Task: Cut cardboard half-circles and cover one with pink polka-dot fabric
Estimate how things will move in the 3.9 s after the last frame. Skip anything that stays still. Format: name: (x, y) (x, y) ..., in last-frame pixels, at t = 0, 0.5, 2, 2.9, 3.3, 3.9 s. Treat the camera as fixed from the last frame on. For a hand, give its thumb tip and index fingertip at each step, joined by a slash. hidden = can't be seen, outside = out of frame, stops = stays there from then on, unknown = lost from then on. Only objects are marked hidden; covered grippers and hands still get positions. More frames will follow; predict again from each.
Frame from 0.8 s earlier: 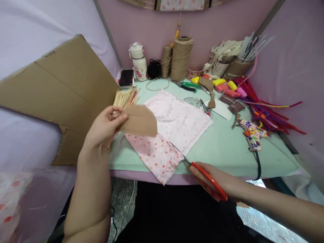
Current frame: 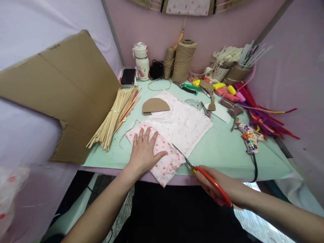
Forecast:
scissors with red and yellow handles: (198, 172) hidden (182, 152) (176, 146) (175, 145) (172, 142)

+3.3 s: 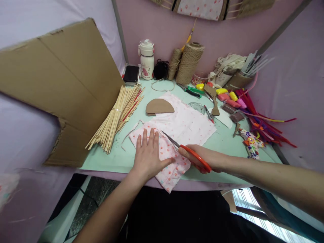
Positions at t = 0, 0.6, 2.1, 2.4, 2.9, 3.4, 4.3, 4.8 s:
scissors with red and yellow handles: (184, 149) (180, 146) (173, 137) (173, 136) (170, 134) (167, 131) (181, 123) (196, 106)
large pale pink fabric remnant: (186, 124) (186, 124) (186, 124) (186, 124) (186, 124) (186, 124) (180, 116) (179, 107)
right hand: (174, 149)/(187, 159) (171, 146)/(185, 157) (162, 134)/(178, 150) (162, 136)/(180, 150) (159, 135)/(175, 143) (155, 133)/(169, 140) (173, 129)/(182, 128) (196, 108)/(200, 106)

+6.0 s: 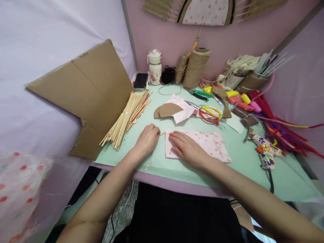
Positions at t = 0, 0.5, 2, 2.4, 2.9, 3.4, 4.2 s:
thin pink fabric strip: (150, 161) (150, 140) (157, 132) stops
left hand: (158, 133)/(159, 134) (152, 122)/(157, 118) (181, 144)/(175, 130) (199, 143)/(200, 133) (196, 150)/(198, 137) (188, 134)/(188, 130) (191, 137)/(188, 136)
right hand: (173, 148)/(168, 139) (171, 150)/(167, 137) (207, 146)/(215, 132) (211, 143)/(210, 129) (206, 148)/(204, 134) (206, 148)/(204, 134) (204, 112)/(208, 110)

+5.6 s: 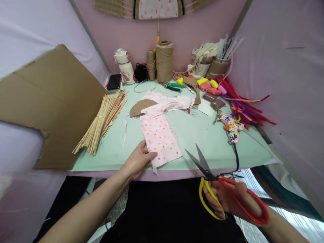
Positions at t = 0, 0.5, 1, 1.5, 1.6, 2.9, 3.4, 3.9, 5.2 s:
scissors with red and yellow handles: (219, 186) (215, 193) (207, 186) (200, 184) (200, 184) (200, 186) (201, 183) (195, 176) (191, 167)
left hand: (160, 153)/(155, 141) (162, 155)/(153, 143) (164, 156)/(153, 143) (162, 158)/(150, 143) (160, 159)/(148, 142) (185, 165)/(168, 135) (184, 165)/(169, 134) (182, 163)/(169, 135) (178, 159)/(168, 135)
right hand: (243, 183)/(216, 202) (229, 183)/(210, 206) (222, 174)/(202, 197) (218, 176)/(192, 192) (218, 176)/(192, 192) (213, 178)/(195, 195) (216, 176)/(194, 194) (207, 165)/(187, 185) (197, 153)/(183, 171)

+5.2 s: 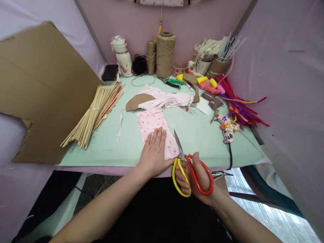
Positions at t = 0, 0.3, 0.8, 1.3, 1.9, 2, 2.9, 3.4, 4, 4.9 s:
scissors with red and yellow handles: (187, 164) (186, 164) (185, 164) (182, 159) (179, 153) (179, 154) (182, 151) (179, 149) (176, 147) (176, 144)
right hand: (194, 150)/(178, 169) (194, 151)/(181, 170) (190, 151)/(182, 173) (189, 144)/(175, 165) (185, 138)/(174, 157) (183, 139)/(175, 159) (189, 135)/(177, 158) (185, 134)/(175, 158) (181, 131)/(170, 153) (177, 129)/(174, 153)

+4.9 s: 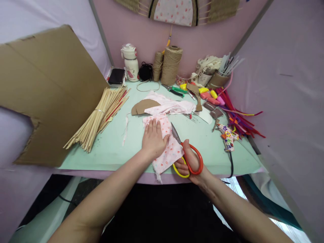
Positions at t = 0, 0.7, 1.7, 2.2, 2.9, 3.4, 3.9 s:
scissors with red and yellow handles: (184, 151) (183, 148) (181, 143) (181, 140) (180, 138) (179, 136) (179, 134)
right hand: (185, 136)/(182, 159) (188, 132)/(181, 155) (182, 130)/(180, 151) (187, 125)/(179, 146) (182, 124)/(179, 148) (186, 122)/(178, 144) (184, 120)/(180, 143)

